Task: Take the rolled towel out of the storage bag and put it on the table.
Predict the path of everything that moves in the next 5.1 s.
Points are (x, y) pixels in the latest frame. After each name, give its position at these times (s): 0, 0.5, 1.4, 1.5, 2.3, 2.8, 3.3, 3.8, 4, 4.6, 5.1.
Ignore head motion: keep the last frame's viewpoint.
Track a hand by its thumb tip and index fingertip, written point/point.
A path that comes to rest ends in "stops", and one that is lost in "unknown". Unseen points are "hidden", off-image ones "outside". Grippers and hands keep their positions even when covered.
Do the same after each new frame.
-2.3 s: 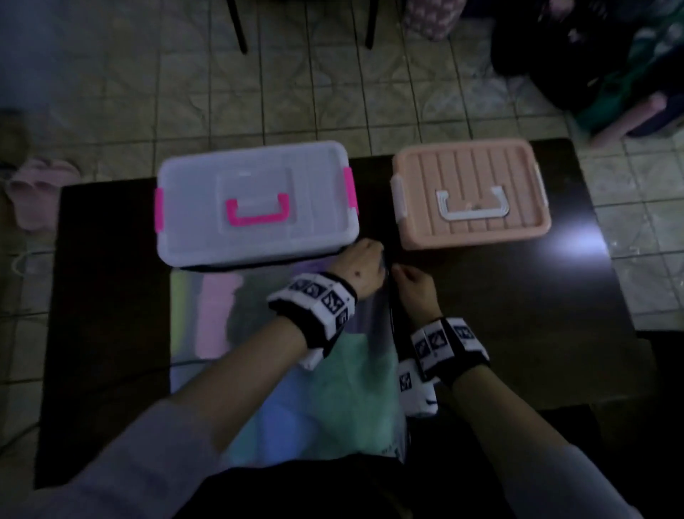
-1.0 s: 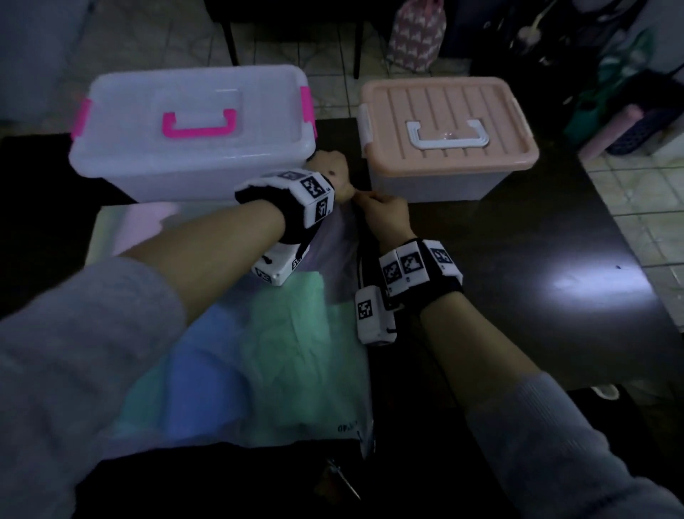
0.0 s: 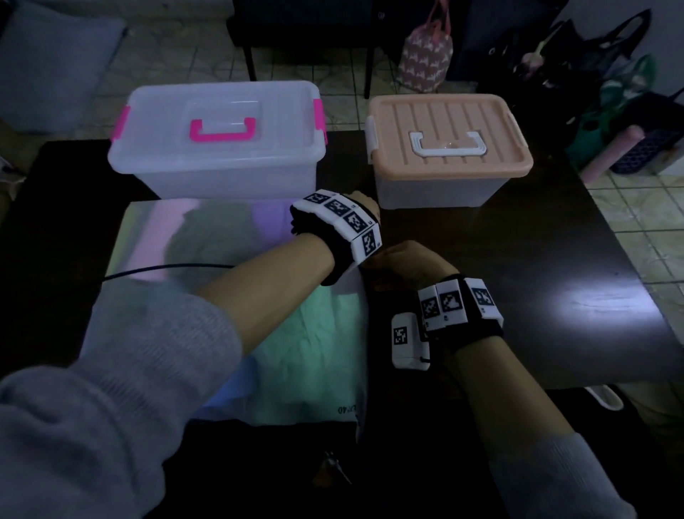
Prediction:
translucent zip storage bag: (235, 310) (232, 314) (218, 327) (217, 324) (213, 315) (218, 314) (226, 314) (286, 318) (306, 314) (304, 315) (297, 307)
dark brown rolled towel: hidden hidden (355, 271) (355, 271) (343, 243) (457, 249) (563, 233) (569, 222) (571, 219) (616, 269) (616, 269)
purple rolled towel: hidden hidden (303, 227) (303, 227) (303, 227) (303, 227) (303, 227) (303, 227) (303, 227) (303, 227) (396, 222)
right hand: (362, 263)/(363, 270) (363, 343)/(366, 341) (366, 436)/(369, 436) (368, 427)/(369, 428) (318, 253)/(345, 248) (445, 259)/(445, 244) (542, 262)/(579, 251) (552, 238)/(584, 208) (552, 235)/(584, 205) (431, 240)/(422, 249) (375, 247)/(386, 250)

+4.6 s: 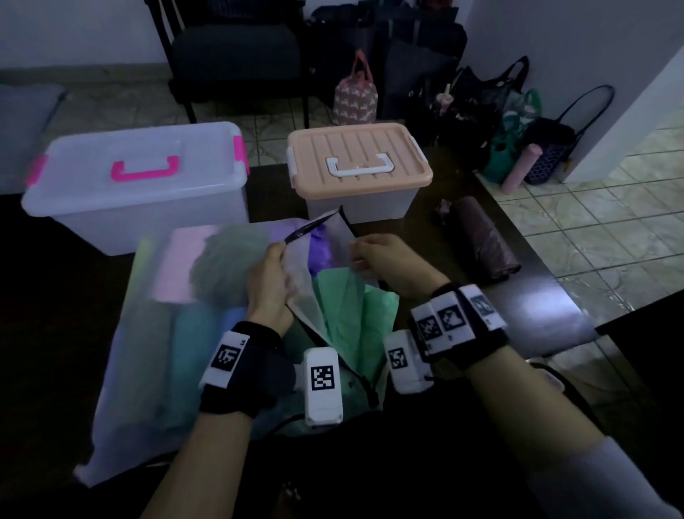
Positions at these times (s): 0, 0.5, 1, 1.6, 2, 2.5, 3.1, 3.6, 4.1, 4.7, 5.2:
purple rolled towel: (316, 246) (310, 231) (378, 249) (449, 219) (443, 221) (446, 258) stops
mint green rolled towel: (377, 326) (377, 326) (377, 326) (377, 326) (377, 326) (382, 334) (374, 329) (445, 290) (527, 249) (524, 299) (507, 282)
left hand: (290, 239)/(298, 255) (292, 237)/(307, 250) (286, 229)/(299, 238) (296, 245)/(310, 256) (302, 257)/(314, 267) (300, 269)/(313, 286) (298, 270)/(313, 274) (300, 269)/(310, 270) (303, 271)/(313, 283) (304, 271)/(308, 289) (304, 272)/(304, 287)
right hand: (350, 246)/(344, 256) (300, 259)/(316, 263) (370, 233)/(387, 244) (436, 229)/(462, 228) (430, 236)/(457, 234) (368, 320)/(373, 327) (360, 304)/(360, 309) (432, 248)/(428, 256) (511, 205)/(502, 212) (504, 291)/(538, 288) (480, 280)/(525, 257)

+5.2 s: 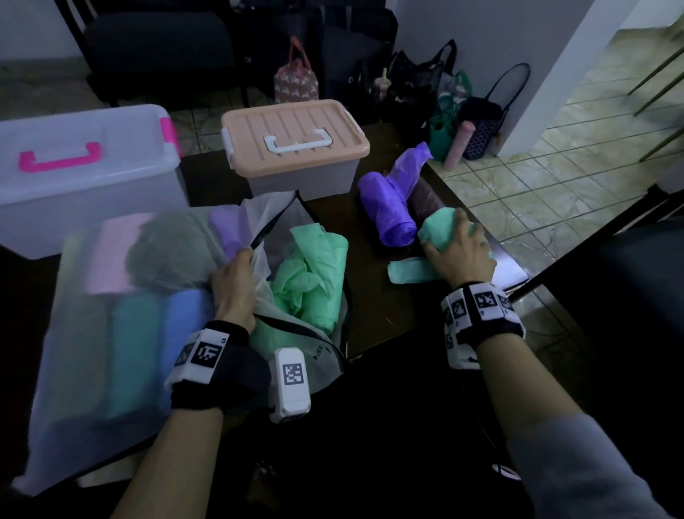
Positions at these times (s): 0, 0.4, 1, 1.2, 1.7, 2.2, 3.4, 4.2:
mint green rolled towel: (444, 235) (429, 221) (427, 240) stops
mint green rolled towel: (314, 276) (314, 276) (304, 278) (303, 267) (386, 244) (403, 262) (409, 266) (409, 266)
mint green rolled towel: hidden hidden (255, 328) (255, 328) (255, 328) (255, 328) (244, 316) (318, 201)
left hand: (252, 249)/(253, 263) (253, 249)/(254, 264) (251, 250)/(262, 263) (251, 251)/(259, 264) (249, 251)/(260, 264) (250, 251)/(258, 267) (186, 245)/(195, 248) (192, 237)/(203, 239)
right hand: (423, 240)/(460, 215) (416, 224)/(437, 205) (307, 245)/(337, 266) (292, 275)/(336, 259) (382, 248)/(418, 208) (415, 263)/(419, 229) (243, 307)/(273, 300) (352, 158)/(354, 157)

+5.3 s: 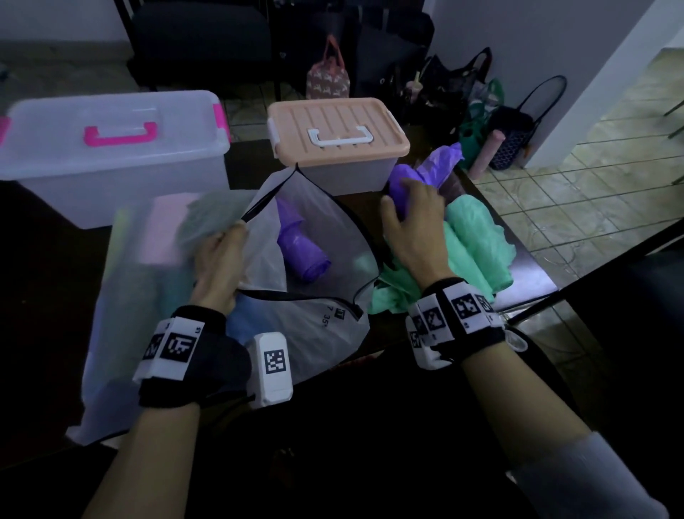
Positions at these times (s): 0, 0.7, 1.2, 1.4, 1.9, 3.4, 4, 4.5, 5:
translucent zip storage bag: (230, 289) (225, 288) (231, 287) (231, 288) (233, 284) (241, 291) (249, 282) (243, 287) (256, 274)
purple rolled towel: (300, 244) (293, 234) (393, 192) (392, 191) (389, 193) (378, 199) stops
left hand: (243, 220)/(255, 224) (231, 225)/(242, 237) (233, 225)/(240, 236) (233, 225)/(242, 235) (236, 227)/(243, 240) (178, 216)/(181, 218) (120, 282)/(115, 293) (108, 252)/(109, 253) (173, 152)/(190, 176)
right hand: (384, 195)/(401, 181) (291, 253)/(306, 249) (397, 192)/(414, 208) (393, 193)/(408, 190) (392, 202)/(413, 191) (378, 230)/(380, 200) (377, 232)/(379, 208) stops

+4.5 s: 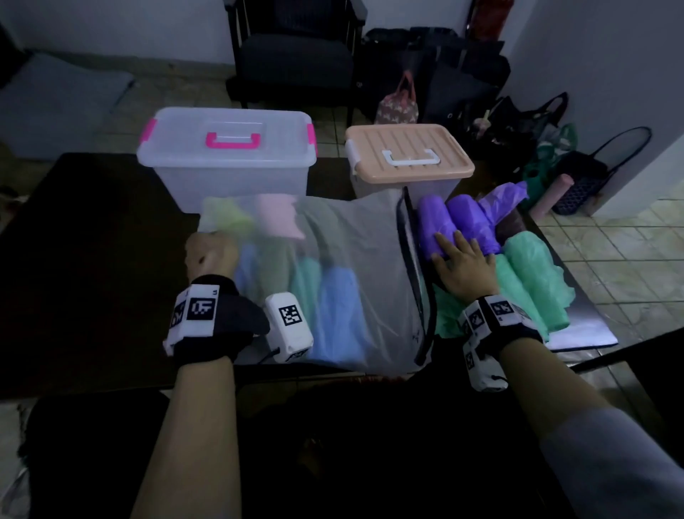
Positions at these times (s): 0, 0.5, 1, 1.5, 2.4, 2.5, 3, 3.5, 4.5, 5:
translucent zip storage bag: (315, 278) (343, 263) (391, 215) (313, 255) (266, 279) (266, 279) (259, 278) (251, 283) (246, 284) (238, 279)
blue rolled towel: (340, 316) (340, 316) (340, 316) (340, 316) (340, 316) (340, 316) (383, 315) (404, 281) (428, 277) (436, 295)
light pink rolled towel: (278, 216) (278, 216) (278, 216) (278, 216) (278, 216) (278, 216) (278, 216) (278, 216) (278, 216) (313, 220)
left hand: (212, 232)/(209, 234) (284, 160)/(291, 180) (337, 72)/(347, 102) (209, 158)/(207, 155) (256, 174)/(248, 182) (335, 180)/(317, 199) (348, 261)/(352, 262) (324, 233)/(330, 246) (295, 214)/(303, 225) (292, 218)/(299, 233)
right hand: (433, 254)/(438, 231) (436, 254)/(438, 231) (443, 262)/(438, 229) (437, 253)/(439, 230) (450, 222)/(446, 227) (461, 216)/(452, 230) (398, 334)/(367, 306) (407, 293)/(422, 272) (404, 286)/(441, 262) (310, 240)/(333, 219)

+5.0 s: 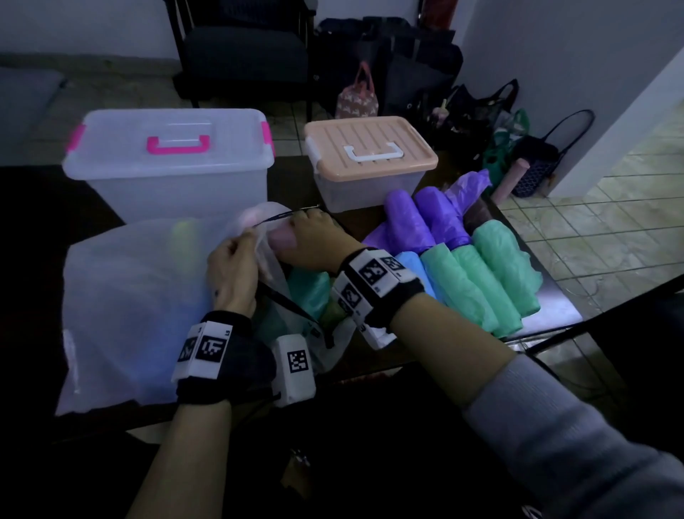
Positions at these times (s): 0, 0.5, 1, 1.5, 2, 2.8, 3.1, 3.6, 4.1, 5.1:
translucent zip storage bag: (192, 305) (191, 297) (203, 301) (200, 298) (200, 300) (201, 311) (200, 306) (210, 305) (212, 300) (215, 297)
light pink rolled towel: (273, 230) (308, 236) (437, 194) (430, 197) (429, 216) (437, 207) stops
teal rolled towel: (301, 297) (301, 297) (301, 297) (301, 297) (301, 297) (310, 300) (355, 239) (477, 186) (458, 192) (460, 199)
left hand: (252, 226)/(261, 242) (252, 228)/(262, 245) (253, 232)/(261, 248) (252, 232)/(262, 248) (261, 236)/(270, 250) (259, 234)/(268, 248) (264, 232)/(274, 246) stops
right hand: (275, 248)/(298, 223) (308, 249)/(329, 239) (423, 209)/(452, 202) (418, 209)/(452, 200) (408, 189)/(423, 174) (322, 306)/(292, 274) (377, 258)/(372, 223) (475, 201)/(499, 195) (450, 201)/(478, 202) (454, 196)/(472, 197)

